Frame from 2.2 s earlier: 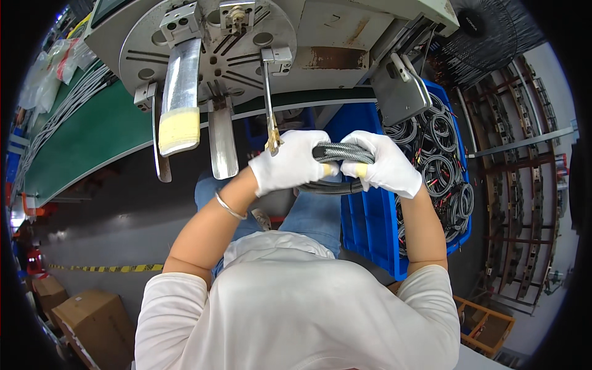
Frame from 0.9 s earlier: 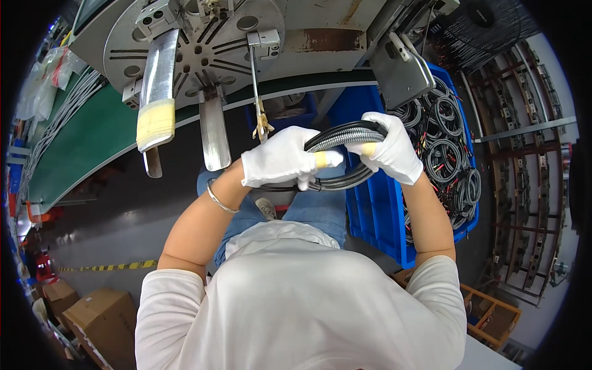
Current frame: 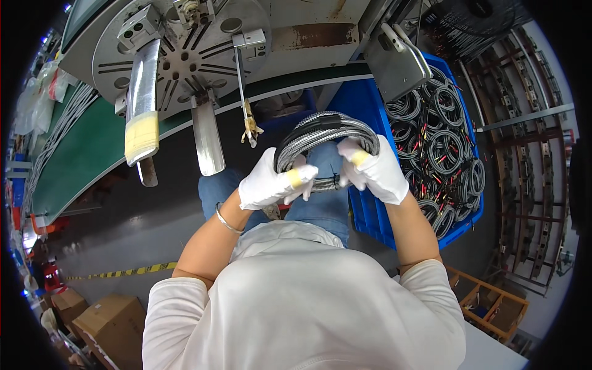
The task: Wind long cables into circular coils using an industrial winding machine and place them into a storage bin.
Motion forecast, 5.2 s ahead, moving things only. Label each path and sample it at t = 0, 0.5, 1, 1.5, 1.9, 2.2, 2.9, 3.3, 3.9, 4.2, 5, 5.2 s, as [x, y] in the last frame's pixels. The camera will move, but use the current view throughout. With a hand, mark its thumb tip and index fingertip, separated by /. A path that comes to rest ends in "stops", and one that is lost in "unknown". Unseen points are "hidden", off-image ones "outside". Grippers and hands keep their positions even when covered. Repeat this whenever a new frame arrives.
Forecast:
grey braided cable with red and black plugs: [327, 150] [361, 142] [455, 143] [450, 74] [421, 18] [410, 10] [411, 24] [361, 148] [349, 177] [388, 150] hidden hidden
left hand: [316, 172]/[300, 188] [358, 166]/[337, 175] [440, 237]/[464, 229] [427, 89]/[422, 84] [409, 35]/[404, 42] [390, 16]/[381, 11] [385, 26]/[377, 22] [355, 152]/[350, 148] [340, 164]/[320, 190] [315, 171]/[318, 169] [98, 169]/[82, 172] [95, 119]/[78, 119]
right hand: [340, 149]/[337, 153] [364, 120]/[372, 87] [482, 121]/[480, 109] [459, 79]/[448, 76] [430, 30]/[421, 39] [410, 8]/[404, 17] [410, 25]/[408, 26] [388, 140]/[377, 148] [364, 157]/[365, 169] [409, 145]/[407, 148] [404, 155]/[405, 151] [388, 174]/[387, 171]

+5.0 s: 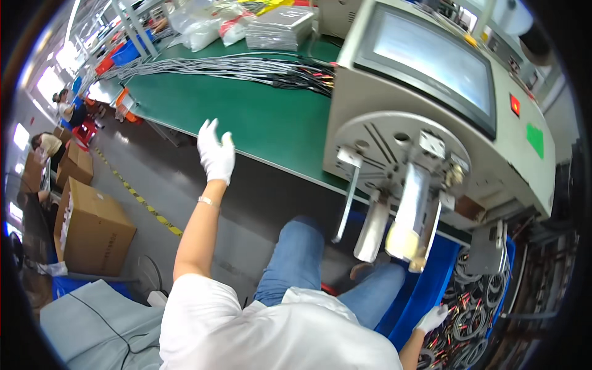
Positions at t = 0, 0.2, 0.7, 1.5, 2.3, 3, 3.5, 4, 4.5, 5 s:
grey braided cable with red and black plugs: hidden hidden hidden hidden hidden [241, 101] [218, 40] [216, 42] [339, 140] [397, 142]
bundle of long grey cables: [240, 68] [240, 68] [229, 60] [228, 76] [211, 76] [229, 83] stops
left hand: [228, 135]/[213, 121] [255, 95]/[241, 79] [277, 68]/[273, 62] [303, 61]/[292, 52] [253, 83]/[255, 80] [252, 100]/[248, 101] [261, 17]/[260, 20] unknown
right hand: [439, 308]/[442, 305] [417, 316]/[418, 313] [382, 341]/[380, 340] [381, 343]/[381, 343] [382, 317]/[380, 318] [383, 318]/[380, 318] [391, 312]/[389, 311] [394, 328]/[393, 331] [496, 290]/[495, 275] [438, 206]/[446, 210]

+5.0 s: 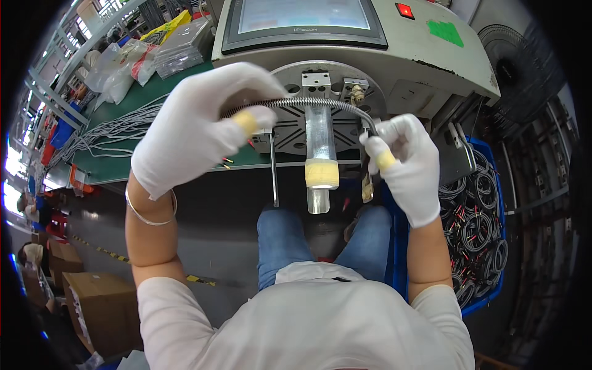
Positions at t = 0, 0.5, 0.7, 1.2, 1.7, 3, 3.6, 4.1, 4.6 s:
grey braided cable with red and black plugs: [291, 102] [281, 117] [270, 132] [261, 141] [306, 133] [319, 149] [317, 148] [320, 168] [348, 252]
left hand: [268, 114]/[275, 95] [248, 141]/[251, 130] [232, 162]/[233, 153] [228, 162]/[229, 155] [225, 170]/[227, 163] [248, 180]/[251, 160] [289, 209]/[264, 118] [297, 178]/[256, 133] [337, 237]/[336, 229]
right hand: [366, 140]/[377, 139] [363, 114]/[373, 119] [363, 112]/[373, 115] [410, 135]/[405, 137] [438, 150]/[430, 153] [434, 151]/[426, 154] [337, 172]/[370, 85] [344, 186]/[342, 122] [353, 265]/[358, 258]

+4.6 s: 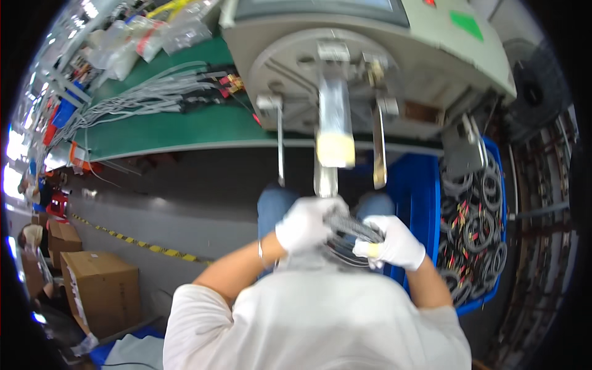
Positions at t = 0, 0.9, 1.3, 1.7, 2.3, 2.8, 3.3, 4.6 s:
grey braided cable with red and black plugs: [352, 239] [389, 208] [434, 233] [472, 242] [482, 124] [481, 124] [463, 223] [398, 204]
left hand: [341, 223]/[340, 214] [387, 204]/[376, 206] [437, 217]/[415, 220] [441, 194]/[447, 163] [471, 113]/[466, 106] [464, 112]/[456, 104] [427, 184]/[435, 164] [388, 194]/[390, 176]
right hand: [356, 253]/[362, 246] [400, 207]/[405, 203] [429, 202]/[431, 175] [484, 175]/[479, 184] [478, 119]/[483, 112] [475, 112]/[477, 110] [483, 162]/[483, 168] [411, 209]/[413, 210]

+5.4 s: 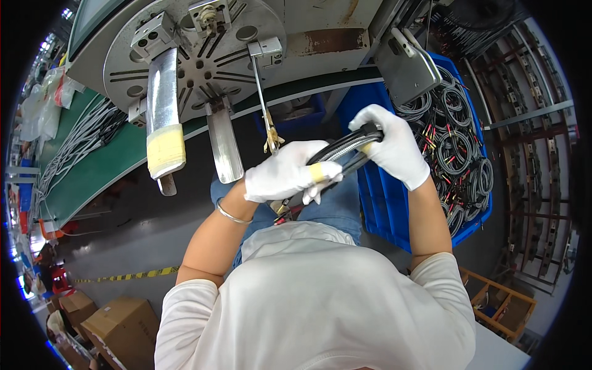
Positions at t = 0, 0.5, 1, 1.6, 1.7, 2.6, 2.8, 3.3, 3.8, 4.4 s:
grey braided cable with red and black plugs: [340, 157] [339, 159] [357, 157] [466, 121] [452, 108] [414, 13] [413, 16] [418, 16] [371, 176] hidden
left hand: [336, 168]/[329, 180] [330, 144]/[316, 172] [370, 165]/[353, 167] [435, 179]/[414, 109] [443, 139]/[427, 111] [392, 14]/[382, 21] [391, 20]/[382, 20] [398, 13]/[391, 22] [370, 166]/[357, 170] [267, 185]/[267, 183]
right hand: [359, 140]/[357, 130] [351, 139]/[351, 128] [354, 132]/[354, 123] [480, 111]/[477, 107] [457, 94]/[452, 90] [416, 13]/[410, 22] [415, 15]/[410, 23] [431, 14]/[438, 11] [375, 167]/[376, 170] [445, 191]/[465, 179]

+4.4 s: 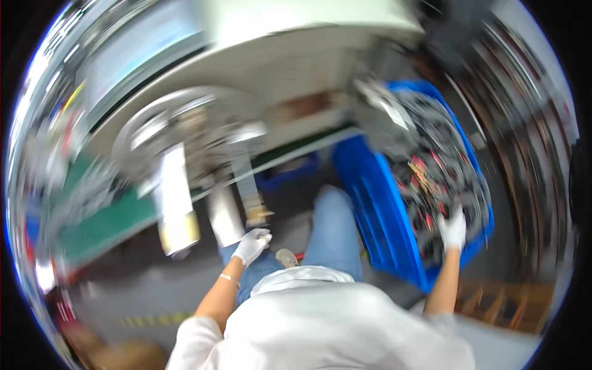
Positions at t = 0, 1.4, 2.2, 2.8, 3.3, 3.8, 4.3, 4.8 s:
grey braided cable with red and black plugs: hidden [80, 273] [110, 264] [154, 265] [122, 289] [186, 257] [181, 213] [178, 133]
left hand: [269, 236]/[269, 234] [76, 281]/[80, 284] [122, 257]/[128, 258] [157, 276]/[173, 272] [194, 293]/[194, 276] [180, 269]/[192, 255] [132, 245]/[131, 227] [163, 148]/[149, 141]
right hand: [440, 215]/[458, 199] [149, 227]/[126, 210] [141, 240]/[120, 219] [297, 266]/[298, 266] [300, 257]/[290, 232] [275, 262]/[262, 200] [247, 274]/[234, 231] [248, 146]/[247, 131]

